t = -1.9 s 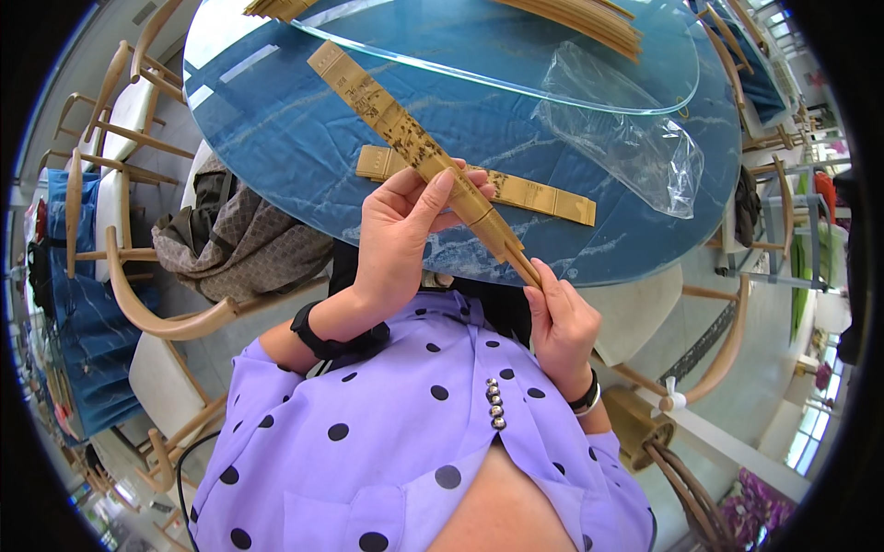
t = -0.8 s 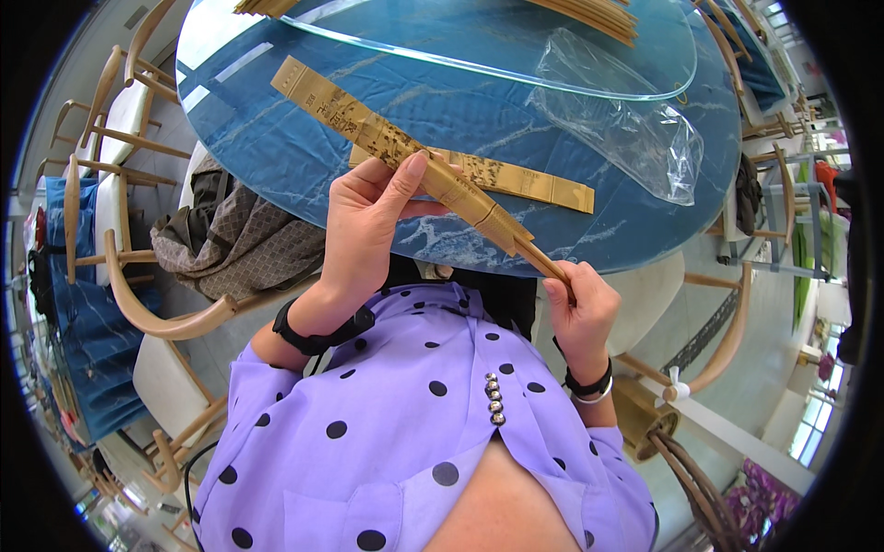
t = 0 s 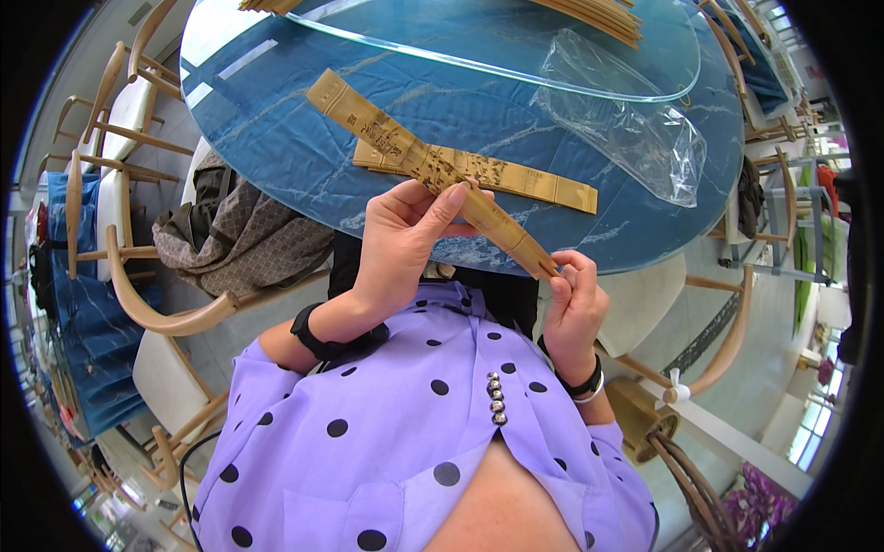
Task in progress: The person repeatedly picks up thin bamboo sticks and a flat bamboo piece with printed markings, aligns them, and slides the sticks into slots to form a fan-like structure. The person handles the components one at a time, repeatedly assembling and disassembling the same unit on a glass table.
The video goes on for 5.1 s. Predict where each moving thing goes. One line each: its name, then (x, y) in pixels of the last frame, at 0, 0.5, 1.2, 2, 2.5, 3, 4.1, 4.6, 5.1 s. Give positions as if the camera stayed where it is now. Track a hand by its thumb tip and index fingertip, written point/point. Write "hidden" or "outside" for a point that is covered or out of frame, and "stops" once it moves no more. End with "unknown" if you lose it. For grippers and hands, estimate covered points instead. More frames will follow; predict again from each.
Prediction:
gold printed paper chopstick sleeve: (431, 168) (422, 167) (427, 174) (429, 176) (425, 174) (427, 179) (427, 184) (429, 182) (413, 182)
pair of bamboo chopsticks: (548, 269) (551, 270) (553, 273) (556, 278) (554, 285) (555, 290) (521, 302) (536, 299) (520, 293)
left hand: (456, 186)/(475, 183) (440, 173)/(461, 166) (410, 161)/(437, 162) (420, 154)/(448, 152) (392, 122)/(420, 115) (339, 100)/(371, 84) (372, 103)/(402, 103) (386, 109)/(416, 110) (379, 110)/(407, 110)
right hand: (545, 269)/(554, 265) (545, 271)/(554, 261) (547, 281)/(559, 279) (570, 281)/(562, 301) (562, 292)/(555, 306) (563, 294)/(557, 309) (501, 325)/(525, 307) (508, 307)/(536, 307) (508, 302)/(525, 296)

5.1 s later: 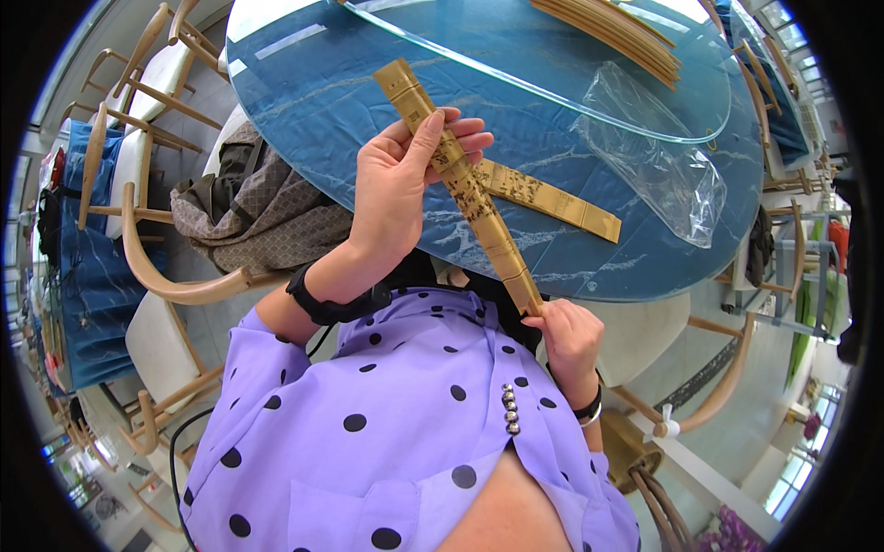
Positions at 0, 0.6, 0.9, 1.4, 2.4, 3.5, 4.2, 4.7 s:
gold printed paper chopstick sleeve: (466, 186) (462, 187) (459, 187) (476, 185) outside outside outside hidden
pair of bamboo chopsticks: hidden hidden hidden hidden hidden (597, 35) (590, 59) (554, 215)
left hand: (434, 112)/(458, 117) (425, 110)/(451, 116) (432, 113)/(455, 120) (469, 130)/(497, 139) outside (429, 180)/(436, 139) (463, 207)/(471, 179) (404, 104)/(471, 57)
right hand: (523, 316)/(540, 313) (519, 306)/(540, 287) (506, 312)/(516, 284) (496, 311)/(509, 288) (562, 268)/(581, 256) (596, 46)/(608, 40) (602, 63)/(606, 59) (552, 221)/(564, 211)

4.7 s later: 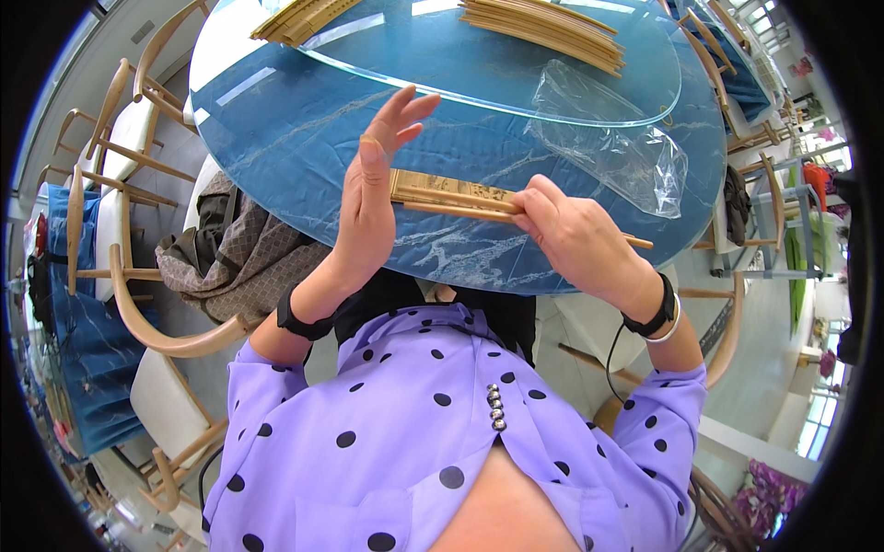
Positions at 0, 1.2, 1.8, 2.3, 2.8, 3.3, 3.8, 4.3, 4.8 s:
gold printed paper chopstick sleeve: (467, 192) (467, 192) (572, 214) (517, 192) (515, 201) (486, 188) (496, 178) (508, 185) (499, 198)
pair of bamboo chopsticks: (518, 218) (613, 237) (601, 225) (612, 225) (606, 223) (602, 218) (609, 223) (598, 226) (589, 228)
gold printed paper chopstick sleeve: hidden hidden hidden (436, 194) (436, 194) (436, 194) (453, 181) (474, 186) (512, 201)
left hand: (361, 144)/(416, 87) (538, 226)/(545, 194) (532, 223)/(544, 194) (549, 249)/(574, 211) (549, 270)/(563, 227) (537, 236)/(552, 202) (544, 231)/(563, 191) (540, 245)/(566, 212) (541, 244)/(563, 222)
right hand: (517, 224)/(526, 213) (599, 240)/(601, 239) (578, 226)/(586, 219) (581, 229)/(570, 227) (571, 248)/(562, 238) (564, 226)/(569, 230) (575, 216)/(564, 208) (561, 238)/(554, 232) (552, 235)/(552, 234)

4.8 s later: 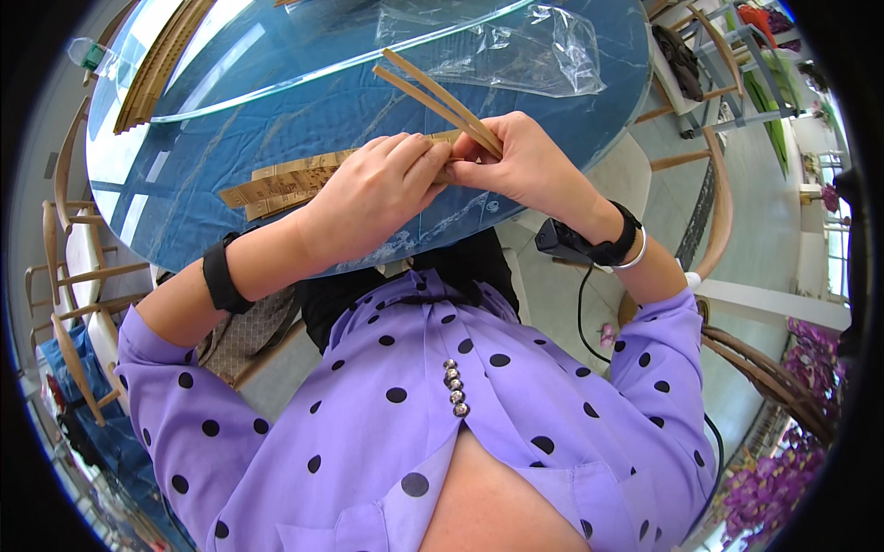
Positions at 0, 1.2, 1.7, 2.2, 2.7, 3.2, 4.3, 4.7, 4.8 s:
gold printed paper chopstick sleeve: (329, 175) (313, 170) (320, 143) (268, 144) (280, 139) (221, 157) (270, 165) (277, 167) (277, 164)
pair of bamboo chopsticks: (490, 145) (549, 161) (500, 172) (431, 195) (427, 197) (400, 195) (429, 212) stops
left hand: (439, 188)/(448, 153) (424, 176)/(428, 137) (356, 212)/(361, 200) (313, 166)/(346, 182) (322, 165)/(362, 181) (240, 169)/(279, 153) (308, 174)/(350, 174) (314, 178)/(355, 175) (305, 174)/(341, 160)
right hand: (448, 172)/(452, 170) (510, 175)/(544, 157) (474, 185)/(491, 156) (413, 209)/(429, 173) (410, 210)/(423, 177) (440, 219)/(446, 189) (534, 245)/(529, 246) (532, 236)/(531, 241) (531, 232)/(529, 238)

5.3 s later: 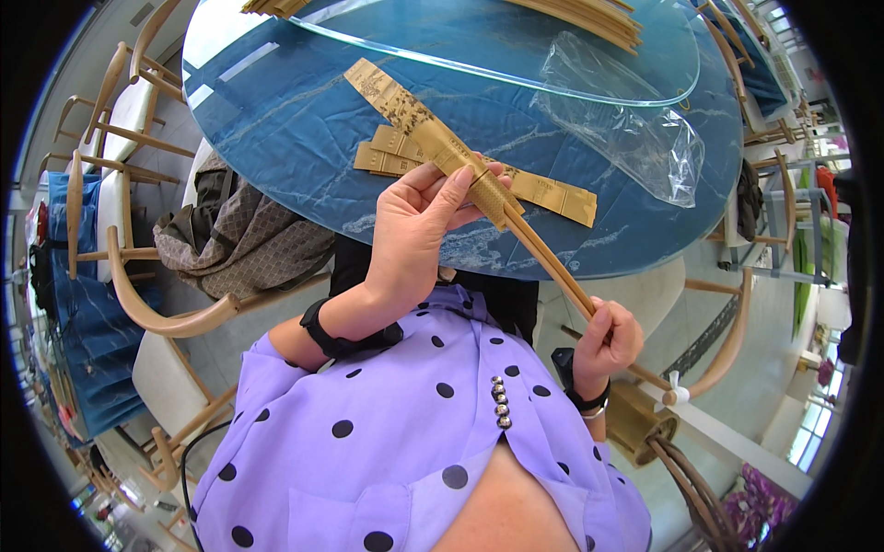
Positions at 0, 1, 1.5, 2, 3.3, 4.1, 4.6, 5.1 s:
gold printed paper chopstick sleeve: (431, 135) (445, 153) (456, 159) (467, 166) (481, 185) (485, 191) (486, 196) (484, 199)
pair of bamboo chopsticks: (536, 246) (554, 274) (565, 282) (573, 292) (585, 308) (586, 306) (586, 307) hidden
left hand: (463, 164)/(482, 157) (467, 165)/(484, 162) (470, 165)/(489, 163) (474, 169)/(493, 170) (444, 145)/(469, 152) (448, 148)/(476, 150) (439, 144)/(469, 151) (441, 149)/(470, 153)
right hand: (601, 301)/(597, 303) (600, 305)/(593, 307) (601, 302)/(595, 305) (600, 300)/(594, 303) (606, 304)/(603, 291) (607, 305)/(606, 283) (605, 305)/(604, 281) (598, 304)/(601, 272)

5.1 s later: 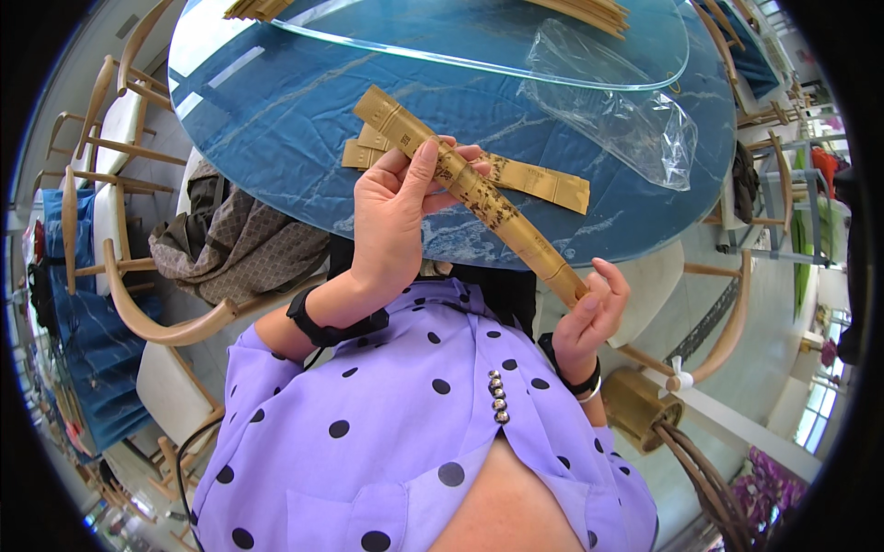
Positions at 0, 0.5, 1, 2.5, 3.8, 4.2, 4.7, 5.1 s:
gold printed paper chopstick sleeve: (474, 190) (478, 192) (494, 193) (440, 177) outside outside outside outside
pair of bamboo chopsticks: hidden hidden hidden hidden hidden hidden (529, 5) (520, 22)
left hand: (427, 142)/(457, 144) (433, 142)/(463, 146) (427, 141)/(446, 140) (443, 124)/(464, 109) outside outside (345, 103)/(349, 53) (393, 176)/(395, 137)
right hand: (595, 292)/(597, 260) (588, 300)/(589, 254) (557, 279)/(561, 248) (467, 304)/(479, 296) (525, 251)/(547, 253) (570, 132)/(581, 116) (539, 14)/(547, 7) (537, 29)/(544, 24)

